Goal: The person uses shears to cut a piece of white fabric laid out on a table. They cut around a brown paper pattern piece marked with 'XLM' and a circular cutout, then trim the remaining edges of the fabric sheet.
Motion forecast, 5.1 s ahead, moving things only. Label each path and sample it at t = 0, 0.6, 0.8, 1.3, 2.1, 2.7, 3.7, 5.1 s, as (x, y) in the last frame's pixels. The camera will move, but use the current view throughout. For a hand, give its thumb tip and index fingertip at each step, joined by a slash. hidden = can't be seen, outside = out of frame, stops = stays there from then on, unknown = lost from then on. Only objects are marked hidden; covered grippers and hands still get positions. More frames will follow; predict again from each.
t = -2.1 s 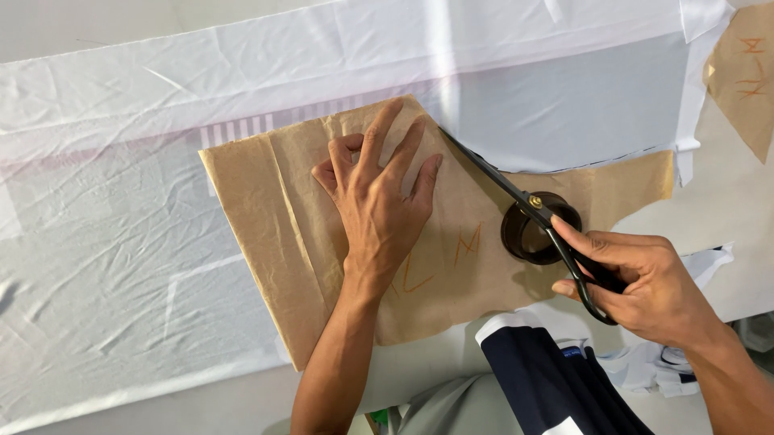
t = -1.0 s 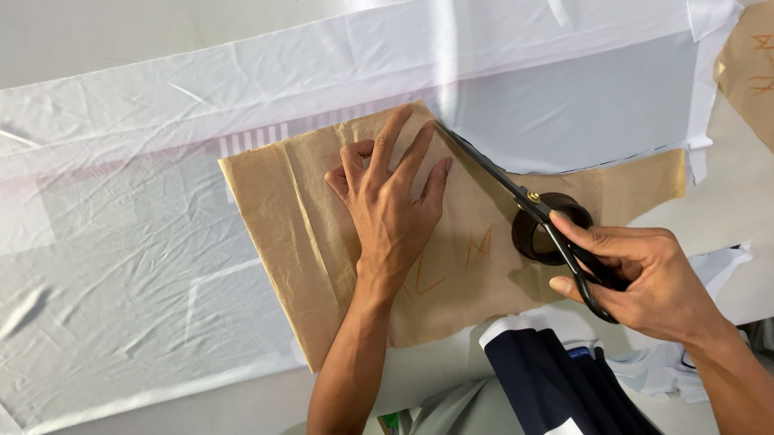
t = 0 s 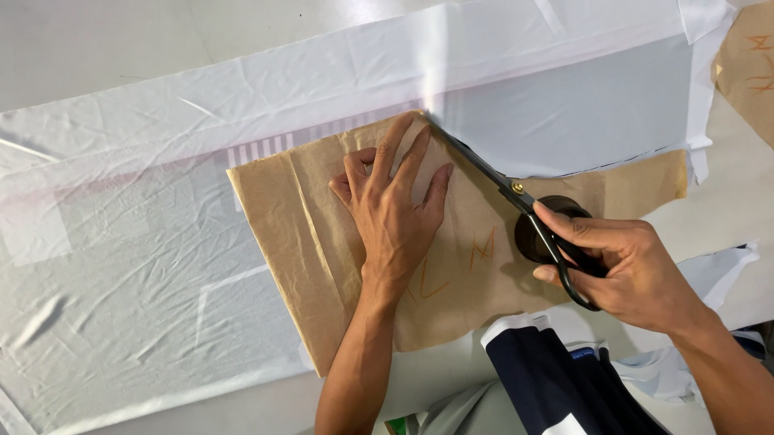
black tailor's shears: (515, 191) (507, 184) (506, 182) (499, 173) (479, 158) (455, 127) outside (713, 250)
curved grey-white fabric offcut: (574, 94) (574, 94) (574, 94) (574, 94) (574, 94) (574, 94) (623, 110) hidden
left hand: (442, 162)/(430, 137) (443, 161)/(427, 134) (442, 161)/(430, 135) (442, 160)/(428, 133) (441, 161)/(428, 133) (444, 162)/(427, 132) (624, 98)/(557, 14) (307, 303)/(266, 290)
right hand: (541, 278)/(536, 202) (532, 267)/(527, 197) (541, 261)/(529, 197) (528, 253)/(519, 188) (508, 234)/(499, 169) (490, 201)/(488, 140) outside (722, 326)/(736, 261)

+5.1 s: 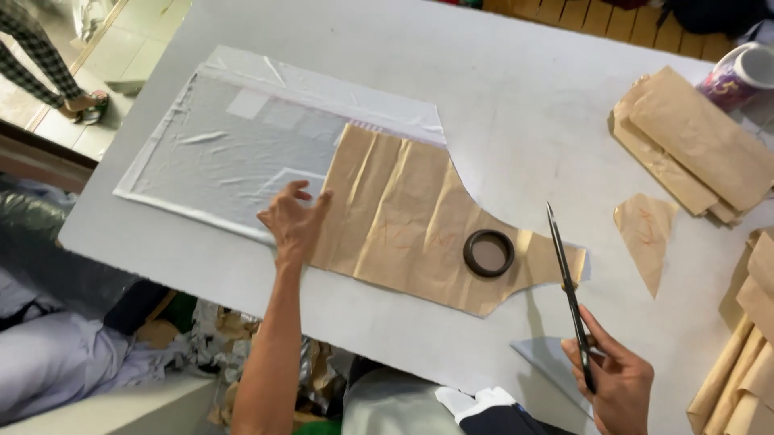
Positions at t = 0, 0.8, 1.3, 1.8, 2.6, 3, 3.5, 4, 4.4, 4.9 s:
black tailor's shears: (568, 285) (529, 318) (547, 221) (523, 176) (502, 173) (503, 174) (491, 172) (488, 171) (474, 166) (462, 160)
large brown paper pattern marked XLM: (417, 227) (436, 241) (457, 266) stops
left hand: (329, 192)/(311, 185) (371, 236)/(376, 231) (396, 337)/(398, 331) (214, 302)/(218, 315) (207, 289)/(223, 316) (206, 290)/(223, 315) (207, 292)/(223, 316) (206, 298)/(221, 322) stops
right hand: (565, 347)/(585, 307) (498, 375)/(537, 349) (567, 262)/(566, 231) (562, 198)/(541, 183) (542, 191)/(520, 173) (545, 194)/(521, 174) (528, 193)/(507, 172) (524, 192)/(505, 172) (510, 186)/(491, 166) (498, 178)/(478, 160)

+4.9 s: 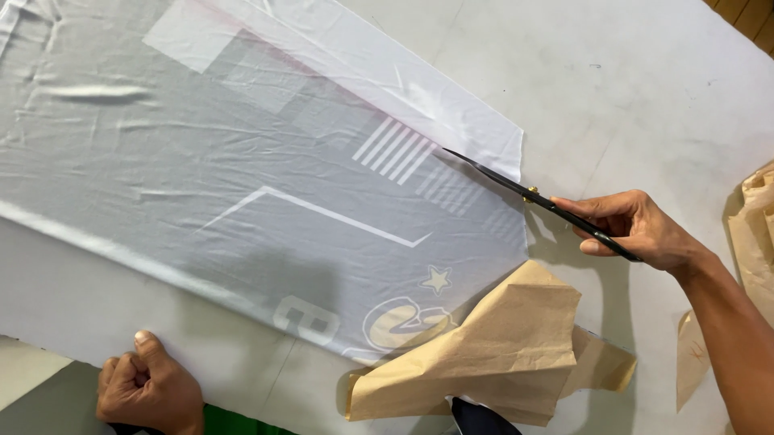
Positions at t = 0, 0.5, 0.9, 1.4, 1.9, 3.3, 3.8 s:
black tailor's shears: (532, 196) (522, 188) (503, 178) (486, 165) (468, 151) (414, 120) (388, 106)
right hand: (581, 249)/(555, 203) (571, 240)/(544, 194) (550, 233)/(526, 186) (532, 218)/(508, 173) (514, 203)/(492, 160) (454, 175)/(439, 130) (433, 159)/(413, 117)

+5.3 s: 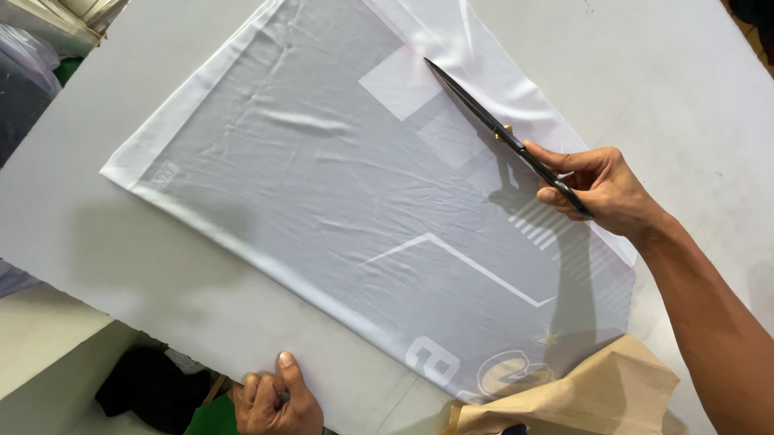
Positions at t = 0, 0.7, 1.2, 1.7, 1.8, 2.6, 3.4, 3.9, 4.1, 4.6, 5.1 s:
black tailor's shears: (504, 134) (485, 113) (465, 92) (448, 73) (446, 70) (427, 51) (413, 37) (415, 13) (522, 66) outside outside
long white fabric strip: (508, 87) (508, 87) (508, 87) (508, 87) (508, 87) (508, 87) (508, 87) (508, 87) (508, 87) (503, 99) outside
left hand: (282, 355)/(291, 404) (284, 358)/(290, 406) (286, 358)/(291, 405) (286, 358)/(288, 405) (288, 358)/(289, 404) (292, 358)/(291, 406) (294, 359)/(293, 406) (279, 352)/(282, 404) (268, 367)/(277, 406) (456, 10)/outside outside
right hand: (540, 197)/(524, 148) (525, 175)/(507, 127) (507, 152)/(488, 105) (491, 129)/(471, 88) (487, 130)/(469, 85) (470, 113)/(452, 68) (456, 96)/(439, 54) (453, 87)/(443, 39) (536, 163)/(544, 95) outside outside

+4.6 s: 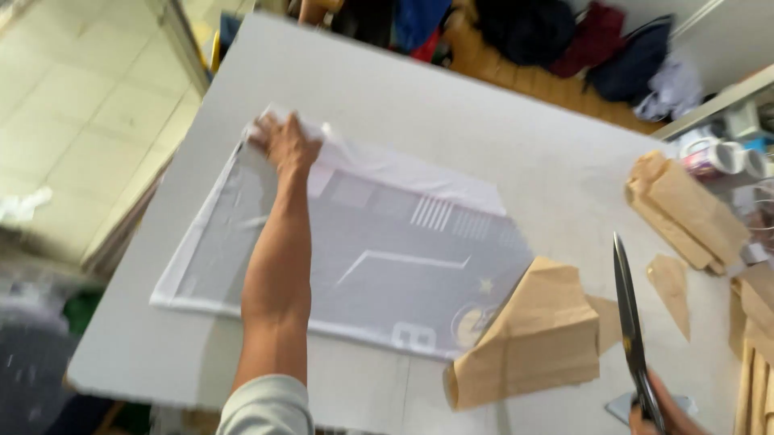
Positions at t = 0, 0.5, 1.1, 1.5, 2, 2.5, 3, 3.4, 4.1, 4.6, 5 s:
black tailor's shears: (634, 348) (630, 396) (458, 387) (381, 395) (288, 405) (179, 404) (157, 374) (166, 381) (159, 355) (167, 335) (169, 313)
long white fabric strip: (381, 163) (140, 186) hidden hidden hidden hidden hidden hidden hidden hidden hidden
left hand: (321, 131)/(295, 115) (8, 284)/(5, 281) (121, 290)/(121, 286) (242, 165)/(248, 157) (198, 168)/(204, 164) (148, 288)/(170, 229) (145, 287)/(168, 229) stops
right hand: (657, 383)/(627, 354) outside/(636, 420) outside/(471, 408) unknown

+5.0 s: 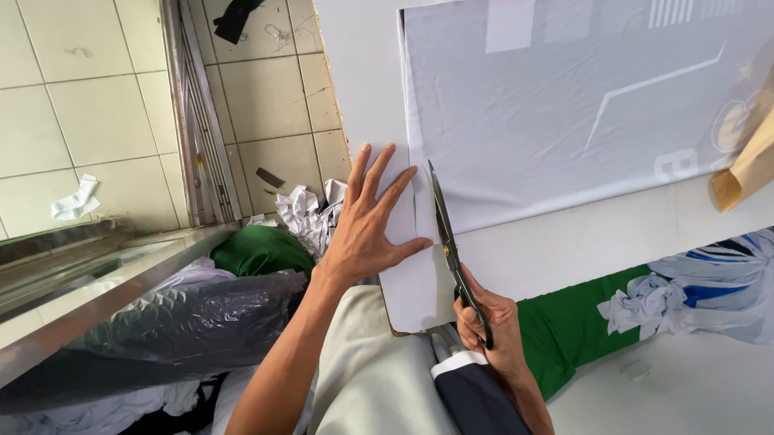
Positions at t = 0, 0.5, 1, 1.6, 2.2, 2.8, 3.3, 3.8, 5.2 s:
black tailor's shears: (449, 249) (448, 235) (444, 219) (442, 199) (438, 178) (438, 163) (438, 150) (436, 138) (434, 112)
right hand: (462, 310)/(460, 266) (460, 297)/(456, 251) (460, 273)/(453, 234) (455, 257)/(454, 220) (453, 236)/(451, 202) (458, 215)/(450, 185) (458, 201)/(451, 173) (459, 187)/(450, 162) (457, 162)/(447, 136)

